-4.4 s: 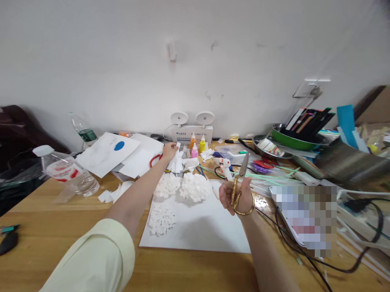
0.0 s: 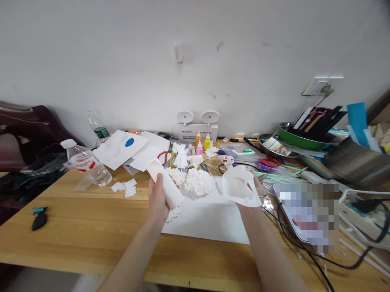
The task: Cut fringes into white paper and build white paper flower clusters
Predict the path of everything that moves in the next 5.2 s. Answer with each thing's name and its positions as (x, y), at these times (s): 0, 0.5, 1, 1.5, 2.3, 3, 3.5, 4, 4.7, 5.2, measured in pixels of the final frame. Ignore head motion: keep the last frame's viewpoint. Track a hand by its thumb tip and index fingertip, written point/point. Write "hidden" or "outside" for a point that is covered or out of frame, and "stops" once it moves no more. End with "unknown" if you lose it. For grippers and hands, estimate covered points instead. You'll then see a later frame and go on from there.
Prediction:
gold scissors: hidden hidden hidden (238, 192) (241, 184) (240, 182) (209, 194) (208, 192) (210, 191) (212, 190)
flattened white tissue roll: (165, 184) (137, 196) (133, 187) (133, 194) stops
white tissue sheet: hidden (234, 192) (227, 186) (210, 182) (202, 187) (195, 164) (192, 151) (198, 153) (200, 151) (203, 154)
left hand: (165, 175)/(165, 176) (140, 191)/(139, 186) (139, 184)/(136, 177) (214, 198)/(213, 184) (205, 190)/(213, 181) (187, 166)/(196, 158) (187, 150)/(189, 144) (192, 154)/(196, 149) (195, 155)/(198, 149) (198, 157)/(202, 152)

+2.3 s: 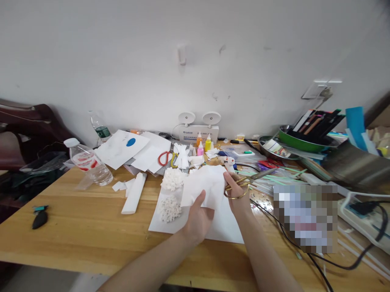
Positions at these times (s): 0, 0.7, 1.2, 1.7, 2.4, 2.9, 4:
gold scissors: (243, 185) (241, 183) (211, 194) (209, 192) (211, 191) (213, 190) (213, 188)
white tissue sheet: (204, 187) (198, 164) (194, 152) (200, 153) (202, 151) (205, 154) hidden
left hand: (207, 190)/(215, 181) (189, 166)/(199, 158) (189, 150)/(191, 144) (194, 154)/(198, 149) (197, 156)/(200, 149) (199, 157)/(203, 152) unknown
right hand: (225, 173)/(222, 176) (227, 172)/(218, 179) (196, 196)/(196, 196) (197, 199)/(197, 198) (198, 191)/(200, 197) (200, 189)/(202, 194) (206, 182)/(205, 195)

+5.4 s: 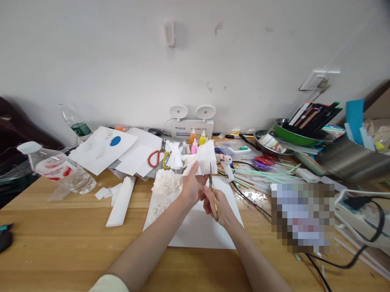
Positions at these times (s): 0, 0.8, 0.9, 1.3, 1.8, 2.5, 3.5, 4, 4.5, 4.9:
gold scissors: (213, 193) (211, 192) (211, 192) (211, 191) (217, 191) (219, 190) (216, 189) (218, 189) (221, 188) (221, 188)
white tissue sheet: (204, 160) (202, 159) (202, 159) (202, 159) (206, 163) (209, 164) (208, 161) (208, 162) (211, 167) (212, 167)
left hand: (198, 161)/(205, 156) (196, 161)/(204, 156) (196, 161)/(204, 155) (195, 160)/(203, 154) (202, 163)/(213, 163) (205, 166)/(213, 168) (203, 164)/(211, 174) (201, 164)/(216, 178) (206, 169)/(227, 188) (207, 171)/(228, 187)
right hand: (202, 185)/(202, 201) (202, 185)/(201, 202) (202, 185)/(201, 202) (204, 184)/(202, 203) (208, 181)/(206, 202) (208, 182)/(209, 202) (208, 181)/(207, 200) (211, 180)/(206, 200) (213, 179)/(210, 201) (214, 179)/(213, 203)

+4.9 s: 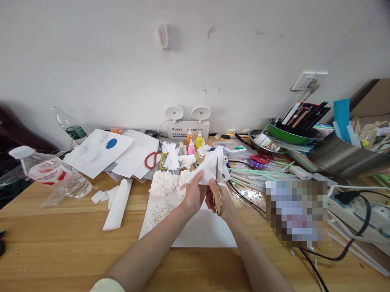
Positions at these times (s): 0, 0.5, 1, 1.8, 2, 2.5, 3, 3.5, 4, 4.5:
white tissue sheet: (208, 167) (207, 165) (207, 166) (191, 166) (187, 163) (190, 165) (189, 173) (192, 169) (192, 168) (190, 167)
left hand: (203, 172)/(224, 187) (204, 172)/(224, 193) (201, 168)/(217, 176) (153, 150)/(179, 148) (161, 155)/(177, 148) (182, 157)/(183, 148) (186, 163)/(187, 155) (188, 162)/(189, 157) (186, 158)/(185, 159) (185, 158)/(183, 159)
right hand: (210, 179)/(210, 203) (209, 179)/(210, 202) (211, 179)/(206, 195) (217, 190)/(215, 211) (215, 190)/(216, 215) (213, 187)/(214, 210) (214, 189)/(210, 208) (213, 184)/(207, 203) (210, 184)/(206, 201) (208, 185)/(206, 203)

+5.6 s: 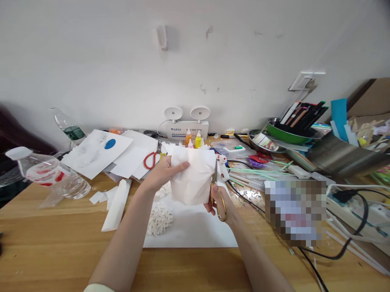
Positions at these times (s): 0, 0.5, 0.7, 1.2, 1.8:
white tissue sheet: (192, 174) (192, 173) (192, 172) (190, 172) (192, 182)

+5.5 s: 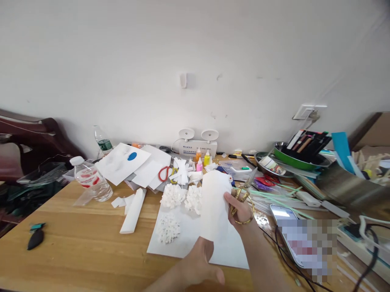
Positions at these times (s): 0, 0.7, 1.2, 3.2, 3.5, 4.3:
gold scissors: hidden (240, 181) (208, 205) (213, 204) stops
white tissue sheet: hidden (207, 171) (193, 163) hidden hidden (205, 169)
left hand: (225, 280)/(224, 219) (196, 173)/(203, 165) (187, 168)/(189, 161) unknown

